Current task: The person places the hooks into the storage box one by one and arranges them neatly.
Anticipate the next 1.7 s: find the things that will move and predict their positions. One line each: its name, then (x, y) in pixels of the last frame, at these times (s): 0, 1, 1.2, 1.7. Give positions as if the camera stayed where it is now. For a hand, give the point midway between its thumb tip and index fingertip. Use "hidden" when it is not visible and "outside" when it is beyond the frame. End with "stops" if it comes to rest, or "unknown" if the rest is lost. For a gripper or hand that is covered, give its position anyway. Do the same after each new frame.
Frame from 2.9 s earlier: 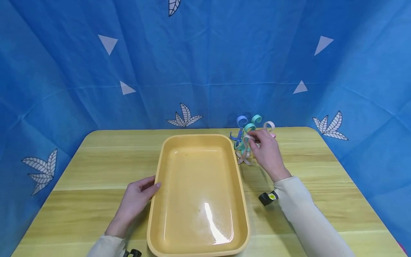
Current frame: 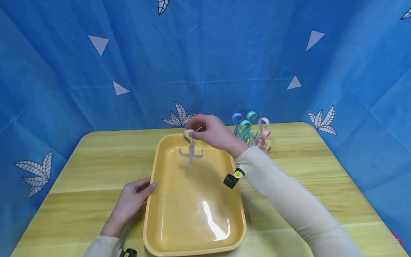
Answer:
beige plastic hook: (191, 147) (182, 154) stops
right hand: (190, 132) (180, 140) (182, 139) (191, 138)

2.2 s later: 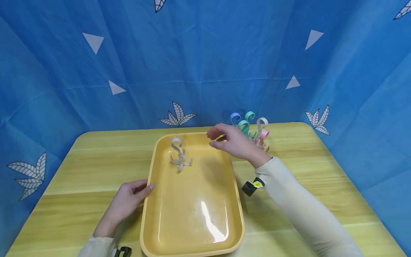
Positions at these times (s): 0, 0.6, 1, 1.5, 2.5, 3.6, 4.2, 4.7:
pink plastic hook: (263, 141) (263, 141) (263, 141) (263, 141) (259, 145) (258, 144) (254, 144) (250, 138)

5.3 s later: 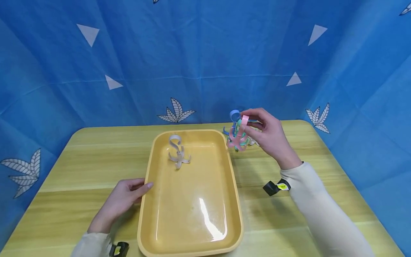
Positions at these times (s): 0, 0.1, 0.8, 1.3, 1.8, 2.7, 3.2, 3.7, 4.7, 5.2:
pink plastic hook: (240, 135) (237, 134) (224, 136) (212, 142) (206, 147) (208, 151) stops
right hand: (243, 120) (240, 120) (225, 122) (212, 129) (206, 135) (207, 139) (211, 137) (221, 131) (249, 127) (264, 118)

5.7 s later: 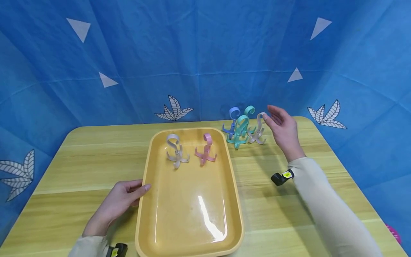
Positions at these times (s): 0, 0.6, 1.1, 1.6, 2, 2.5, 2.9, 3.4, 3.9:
beige plastic hook: (259, 129) (259, 129) (259, 130) (265, 131) (266, 136) (267, 141) (266, 143) (258, 150) (247, 152)
right hand: (266, 111) (263, 113) (265, 114) (271, 114) (273, 118) (276, 123) (275, 126) (266, 133) (253, 137)

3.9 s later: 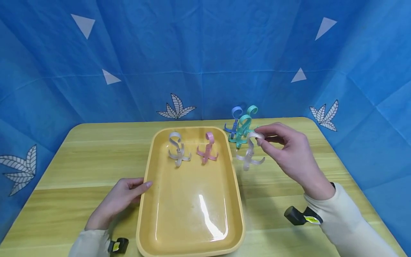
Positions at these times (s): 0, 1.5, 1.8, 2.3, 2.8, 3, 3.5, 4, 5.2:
beige plastic hook: (250, 151) (202, 162) (192, 167) (178, 171) (176, 172) stops
right hand: (256, 136) (201, 149) (191, 152) (174, 158) (172, 160) (172, 161) (173, 160) (184, 154) (215, 139)

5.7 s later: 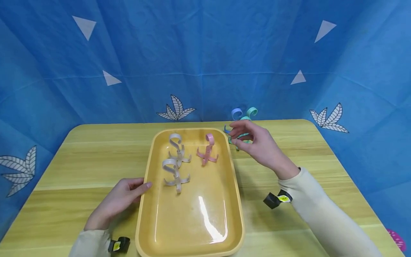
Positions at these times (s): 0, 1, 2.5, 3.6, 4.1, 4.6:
green plastic hook: (242, 133) (242, 133) (246, 131) (239, 142) (228, 153) (216, 159)
right hand: (232, 134) (245, 119) (250, 116) (241, 126) (228, 140) (217, 149)

